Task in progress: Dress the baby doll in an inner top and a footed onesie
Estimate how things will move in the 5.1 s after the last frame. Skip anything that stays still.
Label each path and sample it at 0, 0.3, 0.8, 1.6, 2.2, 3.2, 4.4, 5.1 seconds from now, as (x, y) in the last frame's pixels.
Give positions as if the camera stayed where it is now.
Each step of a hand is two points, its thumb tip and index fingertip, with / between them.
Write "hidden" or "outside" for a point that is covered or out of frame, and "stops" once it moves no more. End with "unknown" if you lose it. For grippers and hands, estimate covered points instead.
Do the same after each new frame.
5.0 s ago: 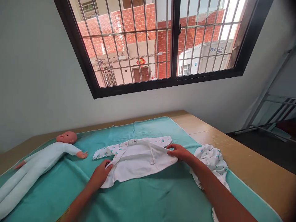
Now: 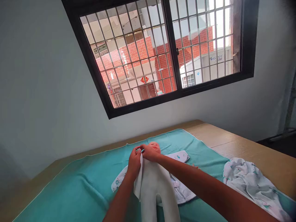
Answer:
baby doll: (154, 175) (159, 177) (159, 177) (148, 175) (144, 166) (152, 179) (150, 176) (150, 176)
white wrap-front baby top: (173, 179) (174, 178) (154, 177) (163, 180) (169, 171) (168, 170) (149, 173) (151, 170)
left hand: (141, 149)/(142, 147) (147, 167)/(144, 163) outside (159, 154)/(161, 154) (160, 158)/(159, 156) (171, 166)/(166, 161) (141, 153)/(141, 152) (148, 193)/(145, 180)
right hand: (138, 153)/(137, 146) (146, 157)/(142, 159) (161, 153)/(160, 154) (176, 170)/(178, 167) (184, 149)/(184, 154) (177, 145)/(178, 149) unknown

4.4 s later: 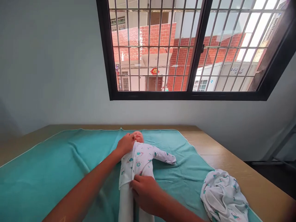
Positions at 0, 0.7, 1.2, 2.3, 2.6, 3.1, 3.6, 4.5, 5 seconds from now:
white wrap-front baby top: (138, 160) (141, 159) (153, 165) stops
printed baby onesie pants: (224, 196) (224, 196) (224, 196) outside outside (165, 184) (143, 183) (135, 188) outside
left hand: (135, 141)/(136, 141) (133, 177)/(133, 166) unknown

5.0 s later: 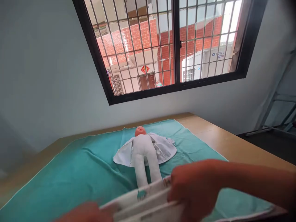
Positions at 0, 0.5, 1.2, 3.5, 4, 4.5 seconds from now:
printed baby onesie pants: (143, 204) (144, 190) (128, 191) (145, 182) (144, 181) (154, 212)
right hand: outside (141, 169)/(142, 169) (138, 172)/(138, 168) (146, 168)/(143, 166) (146, 179)/(143, 171) (162, 202)/(150, 208)

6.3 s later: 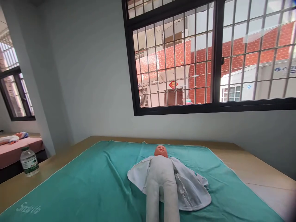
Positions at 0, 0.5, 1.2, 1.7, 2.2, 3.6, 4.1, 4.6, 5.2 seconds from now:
right hand: (147, 151)/(141, 148) (162, 183)/(158, 167) outside outside (185, 216)/(184, 217) (192, 211)/(187, 205) (190, 211)/(188, 209) (187, 214)/(189, 217) outside

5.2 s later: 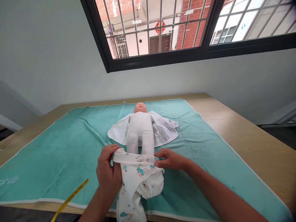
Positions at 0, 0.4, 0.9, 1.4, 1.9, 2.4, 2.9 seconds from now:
printed baby onesie pants: (138, 179) (155, 189) (147, 194) (143, 194) (145, 188) (133, 184) (132, 184)
left hand: (119, 154)/(120, 149) (136, 218)/(127, 219) (130, 195)/(124, 201) (136, 183)/(134, 187) (130, 174)/(127, 184) (123, 158)/(122, 166) (124, 147)/(125, 154)
right hand: (156, 166)/(160, 169) (160, 152)/(171, 157) (152, 163)/(166, 165) (154, 166)/(157, 172) (156, 150)/(167, 158) (129, 164)/(135, 160) (128, 166)/(130, 162)

